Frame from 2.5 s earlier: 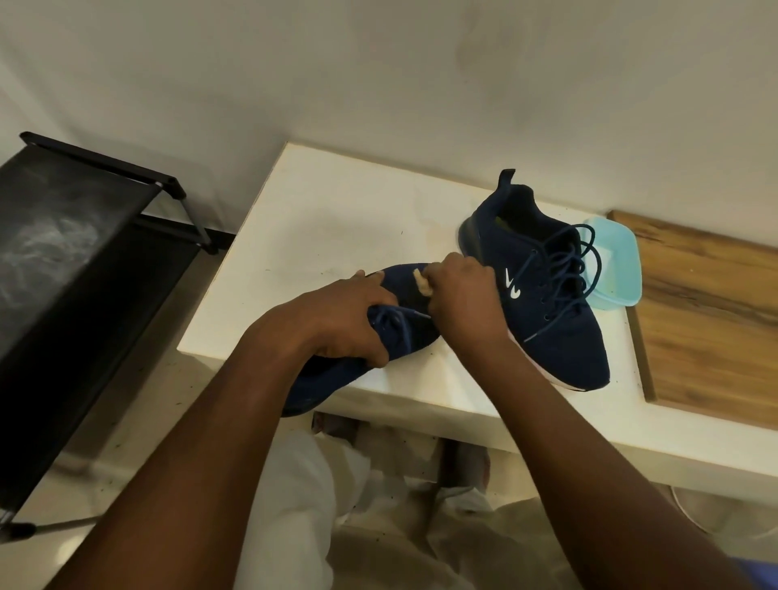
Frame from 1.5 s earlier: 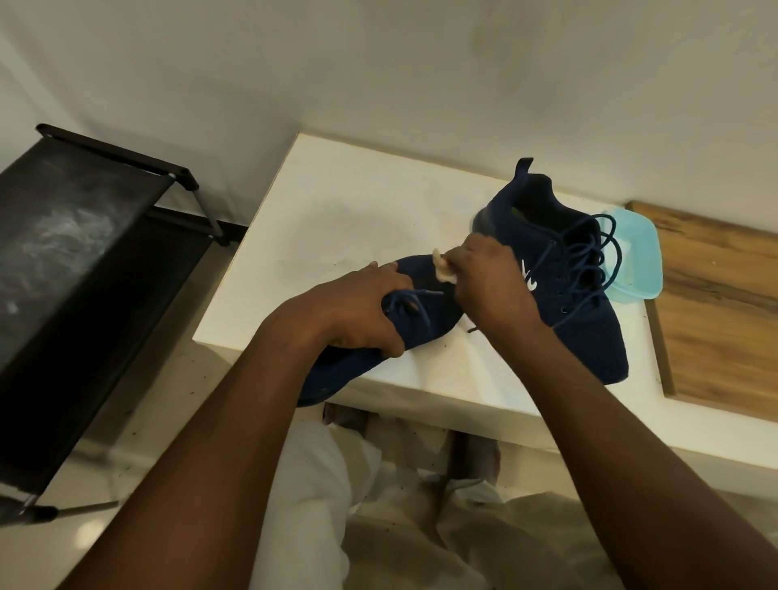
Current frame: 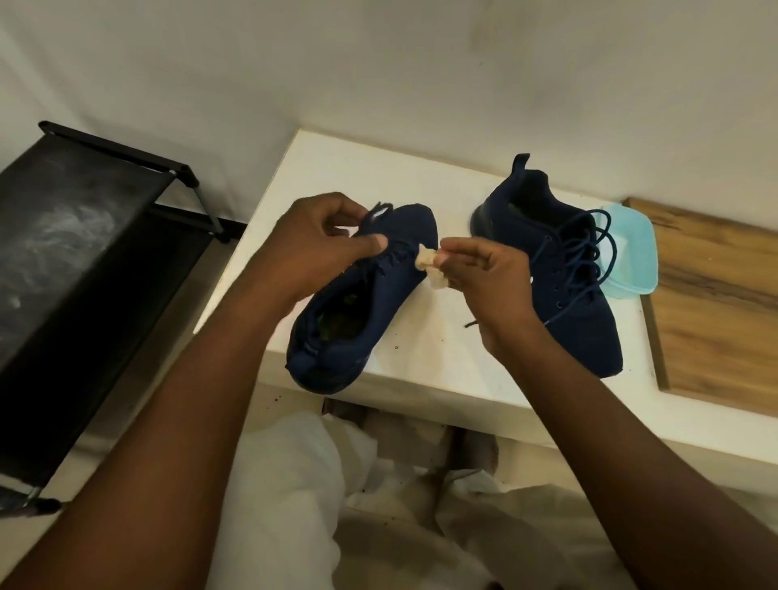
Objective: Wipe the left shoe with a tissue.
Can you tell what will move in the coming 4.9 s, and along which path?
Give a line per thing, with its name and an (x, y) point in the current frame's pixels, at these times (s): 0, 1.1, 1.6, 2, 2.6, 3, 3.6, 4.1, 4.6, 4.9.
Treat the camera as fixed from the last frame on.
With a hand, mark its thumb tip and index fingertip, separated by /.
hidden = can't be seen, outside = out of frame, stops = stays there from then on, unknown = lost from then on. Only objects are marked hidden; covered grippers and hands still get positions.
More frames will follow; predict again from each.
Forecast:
navy blue sneaker: (362, 298) (372, 275) (377, 271) (394, 268) (405, 235) (389, 244) (411, 220) (454, 199) (466, 193) (463, 215)
crumpled tissue: (429, 263) (385, 305) (384, 344) (426, 308) (408, 300) (416, 198) (406, 293) (447, 240) (498, 217) (530, 202)
left hand: (385, 238)/(374, 223) (338, 239)/(360, 212) (379, 282)/(367, 227) (369, 345)/(362, 320) (388, 275)/(397, 275) (368, 285)/(381, 287) (407, 256)/(419, 255) (439, 194)/(445, 207) (440, 192)/(452, 207) (457, 202)/(450, 206)
right hand: (443, 260)/(445, 244) (399, 309)/(383, 294) (394, 345)/(383, 327) (439, 315)/(429, 305) (420, 306)/(406, 285) (441, 205)/(422, 190) (430, 308)/(414, 290) (483, 258)/(466, 232) (461, 280)/(439, 251) (565, 214)/(541, 196)

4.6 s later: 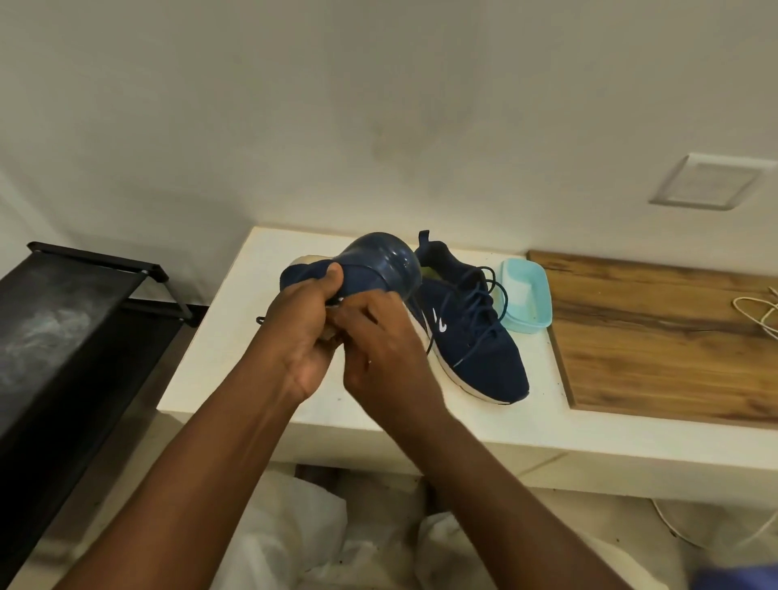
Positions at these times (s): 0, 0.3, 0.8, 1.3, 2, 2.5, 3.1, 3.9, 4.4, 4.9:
navy blue sneaker: (359, 270) (361, 285) (358, 276) (355, 255) (350, 259) (343, 262) (348, 278) (345, 324) (343, 325) (341, 338)
crumpled tissue: (375, 285) (395, 273) (359, 299) (342, 324) (398, 309) (393, 314) (406, 295) (377, 331) (372, 325) (377, 281)
left hand: (336, 272)/(352, 280) (351, 277)/(354, 279) (332, 268)/(335, 275) (315, 258)/(334, 257) (310, 265)/(332, 257) (305, 269)/(329, 260) (309, 276)/(328, 269) (348, 366)/(352, 363) (358, 366)/(359, 345) (350, 316)/(340, 308)
right hand: (354, 334)/(332, 314) (419, 279)/(404, 268) (380, 314)/(369, 295) (351, 332)/(348, 320) (404, 314)/(404, 302) (397, 318)/(394, 305) (408, 295)/(401, 282) (386, 330)/(373, 322) (374, 323)/(365, 319) (379, 275)/(377, 275)

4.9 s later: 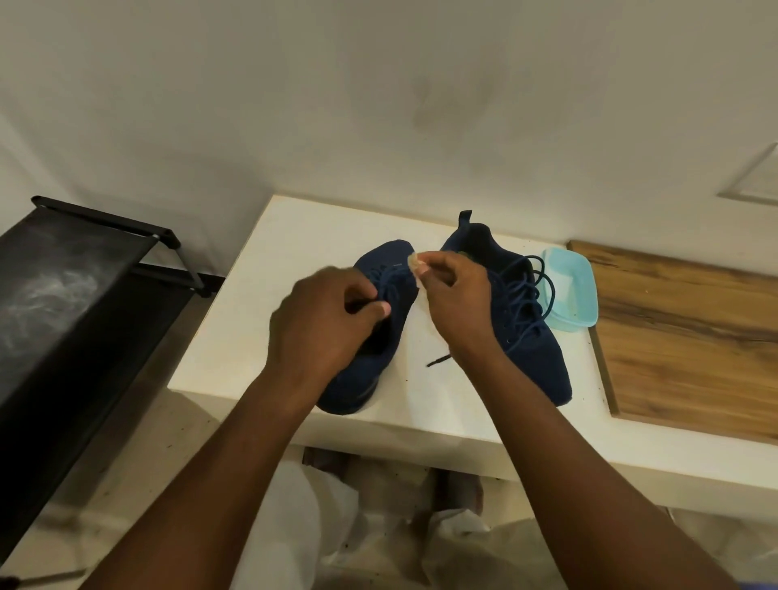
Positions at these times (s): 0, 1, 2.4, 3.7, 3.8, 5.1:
navy blue sneaker: (374, 326) (371, 333) (359, 324) (360, 317) (361, 317) (365, 327)
crumpled tissue: (416, 264) hidden (383, 320) (347, 359) (358, 340) (391, 257)
left hand: (387, 303)/(375, 293) (355, 317)/(359, 310) (335, 285)/(342, 275) (331, 284)/(342, 277) (332, 285)/(343, 278) (336, 305)/(354, 279)
right hand: (419, 258)/(416, 257) (407, 271)/(395, 275) (391, 323)/(379, 315) (361, 360)/(344, 353) (371, 341)/(356, 334) (398, 258)/(390, 256)

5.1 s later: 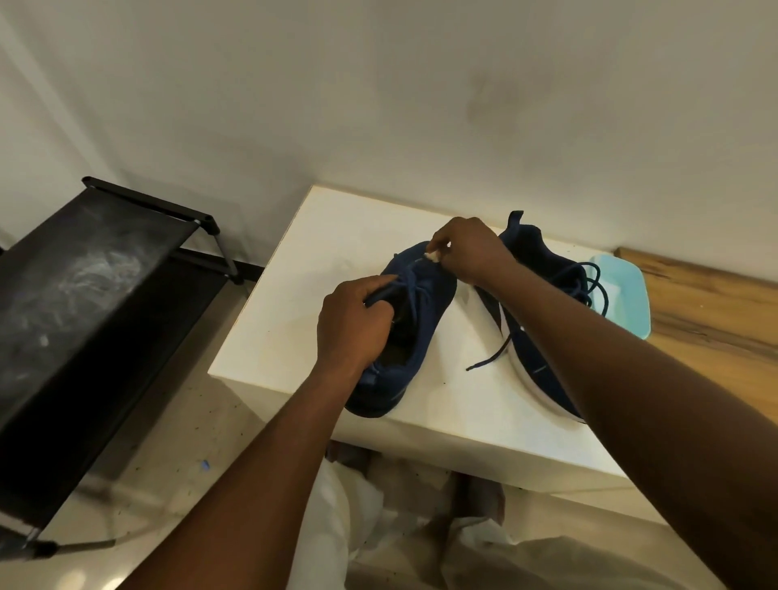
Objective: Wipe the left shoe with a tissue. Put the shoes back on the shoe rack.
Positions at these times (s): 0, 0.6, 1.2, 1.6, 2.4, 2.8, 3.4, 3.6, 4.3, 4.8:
navy blue sneaker: (550, 292) (550, 292) (550, 292) (550, 292) (550, 292) (550, 292) (550, 292) (550, 292) (648, 339) (602, 333)
crumpled tissue: (434, 255) (418, 261) (402, 265) (420, 275) (424, 307) (460, 364) hidden outside (756, 340) outside
left hand: (379, 302)/(398, 276) (378, 305)/(398, 278) (378, 306)/(397, 279) (375, 304)/(396, 278) (375, 302)/(393, 277) (387, 296)/(394, 272) (578, 326)/(568, 285) (620, 330)/(619, 291) (566, 294)/(581, 261) (467, 341)/(440, 314)
right hand: (440, 257)/(432, 254) (419, 257)/(419, 254) (426, 272)/(419, 272) (450, 287)/(446, 288) (445, 313)/(426, 297) (446, 324)/(438, 324) (614, 300)/(614, 293) (681, 296)/(678, 300) (655, 289)/(650, 272) (512, 294)/(519, 292)

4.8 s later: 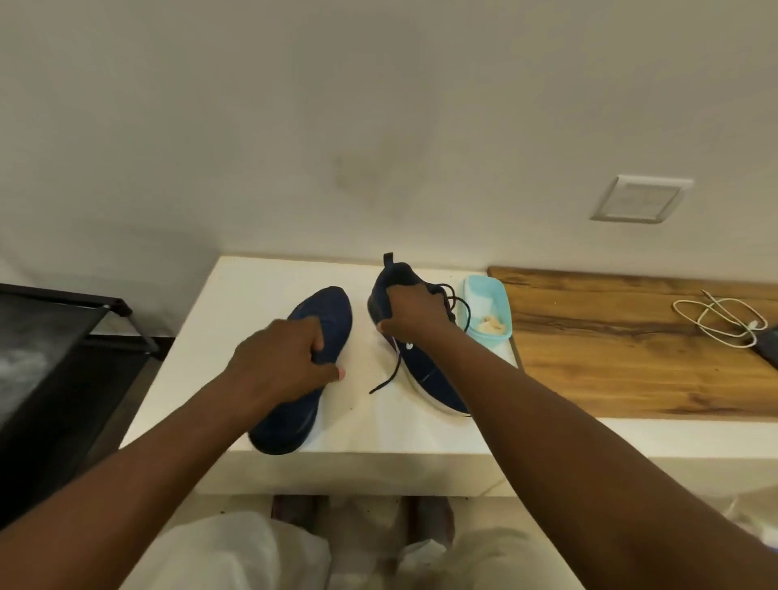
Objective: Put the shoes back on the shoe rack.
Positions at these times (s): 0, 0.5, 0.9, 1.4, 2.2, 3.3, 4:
navy blue sneaker: (306, 362) (287, 347) (282, 334) (273, 351) stops
navy blue sneaker: (423, 338) (413, 352) (406, 391) (408, 394) (408, 389) (401, 401) (401, 395)
left hand: (343, 367)/(318, 349) (298, 369)/(293, 350) (287, 369)/(291, 353) (400, 351)/(400, 346) (350, 289)/(365, 297) (429, 329)/(433, 334) (407, 322)/(417, 314)
right hand: (386, 321)/(394, 318) (395, 365)/(373, 349) (429, 426)/(416, 411) (419, 342)/(415, 353) (430, 350)/(440, 369) (407, 288)/(411, 274) (429, 324)/(423, 292)

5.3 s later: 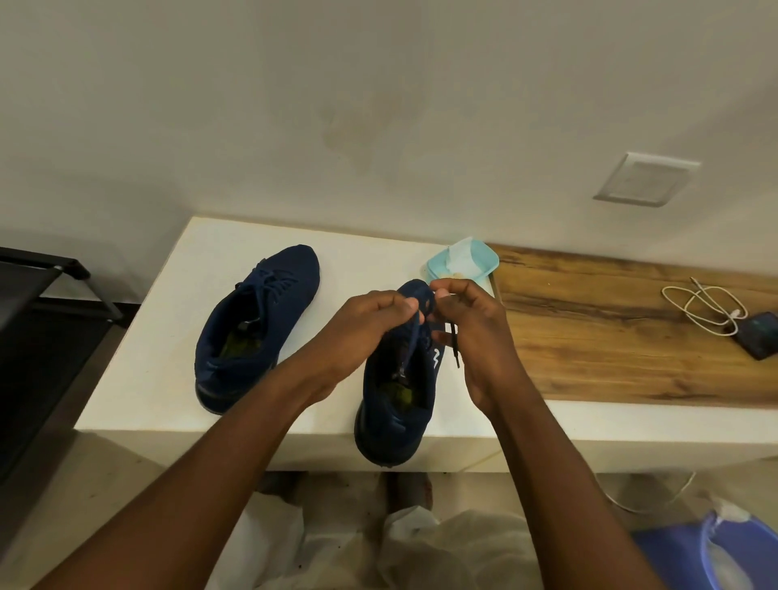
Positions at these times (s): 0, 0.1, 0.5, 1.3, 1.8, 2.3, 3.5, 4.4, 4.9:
left hand: (409, 302)/(421, 321) (406, 296)/(420, 313) (417, 313)/(407, 299) (339, 316)/(344, 274) (392, 324)/(393, 329) (382, 285)/(401, 296) (404, 307)/(410, 304) (410, 315)/(404, 311) (379, 343)/(362, 346)
right hand: (443, 289)/(430, 283) (439, 288)/(428, 284) (433, 288)/(422, 283) (474, 333)/(465, 316) (441, 338)/(440, 350) (435, 295)/(415, 298) (420, 317)/(417, 306) (424, 304)/(413, 311) (445, 308)/(435, 322)

